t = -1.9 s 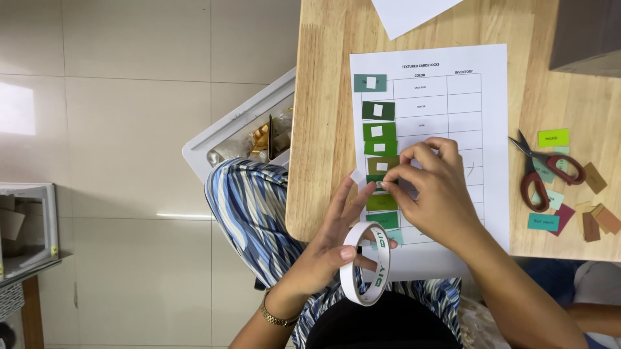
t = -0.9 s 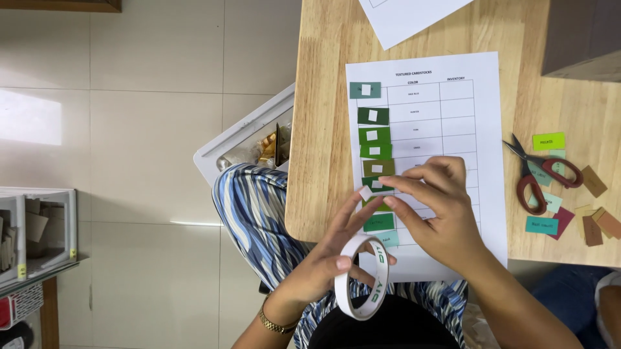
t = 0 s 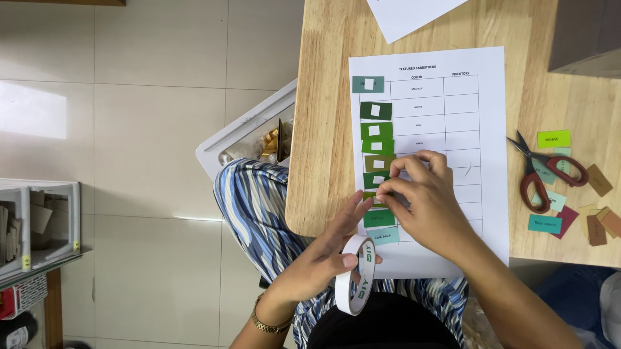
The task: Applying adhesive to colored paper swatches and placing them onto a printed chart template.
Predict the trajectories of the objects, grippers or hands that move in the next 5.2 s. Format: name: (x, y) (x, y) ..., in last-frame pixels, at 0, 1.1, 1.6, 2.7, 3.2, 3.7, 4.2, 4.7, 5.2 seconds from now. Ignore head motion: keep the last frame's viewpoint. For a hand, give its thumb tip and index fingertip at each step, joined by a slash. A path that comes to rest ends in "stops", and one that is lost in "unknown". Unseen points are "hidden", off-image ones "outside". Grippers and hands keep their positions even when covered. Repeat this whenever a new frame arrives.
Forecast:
white tape roll: (355, 275) (396, 264) (435, 284) (445, 263) (452, 281) (455, 285) (451, 284) (445, 279) (441, 271)
red-handled scissors: (541, 168) (541, 168) (541, 168) (572, 183) (523, 270) (516, 267) (509, 264) (508, 265) (505, 248)
left hand: (360, 255)/(359, 191) (429, 303)/(398, 215) (478, 325)/(472, 252) (486, 306)/(465, 220) (488, 330)/(478, 243) (489, 331)/(489, 250) (481, 328)/(483, 251) (475, 313)/(468, 234) (470, 296)/(459, 223)
right hand: (378, 197)/(381, 197) (422, 271)/(418, 244) (470, 259)/(471, 257) (545, 209)/(579, 184) (514, 307)/(549, 278) (502, 293)/(551, 273) (498, 291)/(547, 276) (508, 300)/(532, 268) (502, 272)/(525, 234)

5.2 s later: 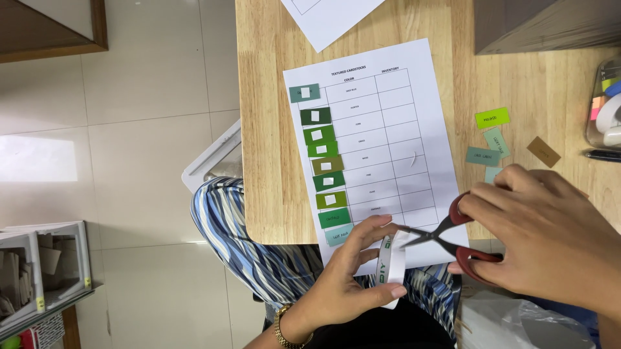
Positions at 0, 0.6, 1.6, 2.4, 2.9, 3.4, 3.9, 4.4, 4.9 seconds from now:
white tape roll: (392, 269) (392, 266) (387, 256) (460, 138) (469, 153) stops
red-handled scissors: (448, 238) (450, 250) (452, 209) (511, 234) (506, 220) (549, 169) (539, 169) stops
left hand: (402, 291)/(391, 220) (403, 299)/(396, 227) (405, 293)/(382, 209) (495, 170)/(530, 99) (493, 210)/(504, 154) (445, 242)/(415, 156) (326, 238)/(279, 169) (311, 241)/(307, 224) (303, 231)/(304, 216)
right hand: (454, 261)/(472, 221) (450, 294)/(482, 256) (461, 235)/(472, 191) (510, 258)/(543, 222) (508, 240)/(547, 209) (536, 202)/(548, 190) (379, 231)/(383, 228) (328, 214)/(333, 213) (326, 211)/(339, 202)

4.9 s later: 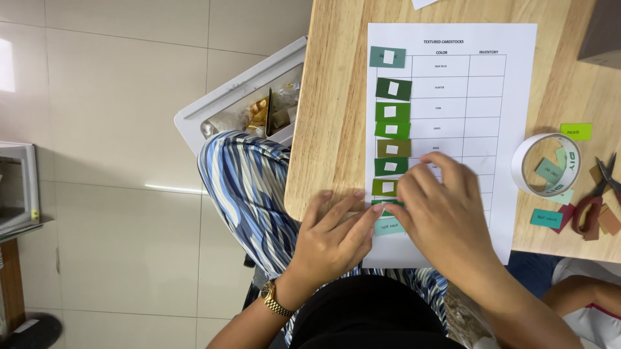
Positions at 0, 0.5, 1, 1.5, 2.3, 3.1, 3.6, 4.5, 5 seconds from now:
gray-teal paper swatch: (388, 57) (388, 57) (388, 57) (388, 57) (377, 60) (412, 165) (462, 220) (475, 235) (468, 233)
left hand: (366, 221)/(379, 208) (383, 304)/(397, 231) (382, 275)/(375, 229) (379, 259)/(380, 232) (370, 55)/(345, 21) (398, 172)/(396, 162) (472, 247)/(471, 213) (472, 253)/(478, 216) (468, 248)/(471, 221)
right hand: (387, 202)/(408, 196) (402, 233)/(403, 221) (399, 238)/(403, 240) (392, 228)/(406, 232) (451, 194)/(455, 183) (460, 221)/(467, 204) (481, 225)/(482, 216) (469, 243)/(491, 220) (459, 239)/(456, 234)

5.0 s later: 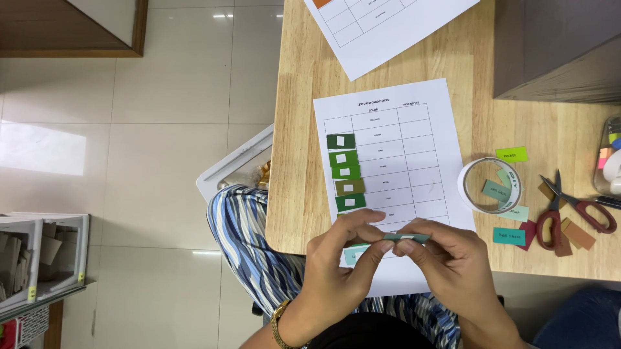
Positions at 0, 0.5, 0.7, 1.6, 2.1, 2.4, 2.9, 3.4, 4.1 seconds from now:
gray-teal paper swatch: (406, 238) (402, 229) (398, 228) (399, 223) (398, 222) (399, 221) (397, 216) (381, 210) (383, 208)
left hand: (388, 242)/(381, 218) (389, 237)/(375, 205) (397, 240)/(383, 205) (395, 240)/(371, 194) (394, 238)/(369, 192) (397, 238)/(371, 189) (385, 225)/(363, 179) (368, 217)/(364, 189) (364, 211)/(363, 190)
right hand: (400, 244)/(399, 240) (410, 234)/(423, 225) (406, 230)/(413, 224) (408, 224)/(404, 219) (412, 221)/(407, 215) (404, 227)/(406, 221) (525, 185)/(519, 183) (559, 136)/(556, 134) (418, 191)/(424, 176)

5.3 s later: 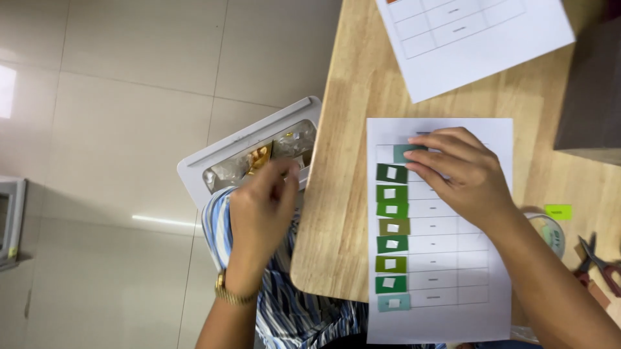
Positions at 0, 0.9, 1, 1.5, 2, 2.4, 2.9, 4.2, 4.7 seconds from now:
gray-teal paper swatch: (409, 154) (393, 145) (393, 144) (391, 143) (390, 141) (390, 140) (390, 139) (392, 142) (393, 154)
left hand: (285, 166)/(289, 166) (358, 169)/(368, 149) (364, 170)/(371, 149) (366, 172)/(373, 148) (364, 170)/(375, 148) (365, 172)/(377, 147) (365, 172)/(377, 146) (364, 171)/(379, 146) (372, 173)/(384, 156)
right hand: (411, 162)/(410, 157) (395, 155)/(394, 147) (394, 156)/(392, 149) (394, 152)/(387, 146) (394, 150)/(388, 147) (394, 149)/(387, 145) (394, 148)/(388, 144) (404, 154)/(400, 146) (413, 172)/(408, 163)

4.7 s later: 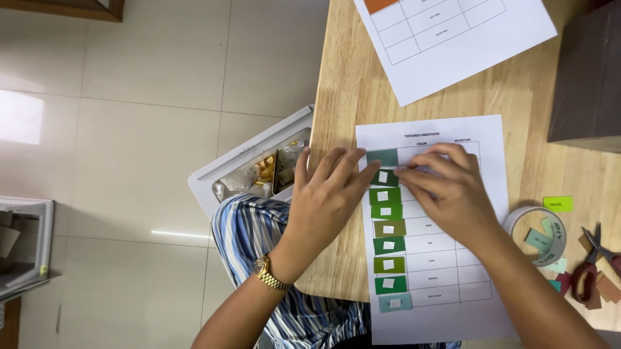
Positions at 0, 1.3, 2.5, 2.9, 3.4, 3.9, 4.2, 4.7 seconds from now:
dark green paper swatch: (384, 177) (428, 281) (434, 302) (436, 303) (440, 290) (433, 287) (398, 286) (271, 253)
left hand: (362, 181)/(371, 165) (418, 303)/(408, 297) (436, 327)/(445, 308) (432, 322)/(448, 311) (451, 327)/(465, 321) (447, 326)/(459, 318) (387, 305)/(377, 271) (262, 275)/(263, 263)
right hand: (401, 179)/(395, 170) (440, 297)/(446, 285) (463, 311)/(448, 303) (454, 310)/(448, 301) (451, 299)/(450, 305) (444, 297)/(444, 303) (421, 288)/(418, 293) (282, 197)/(275, 196)

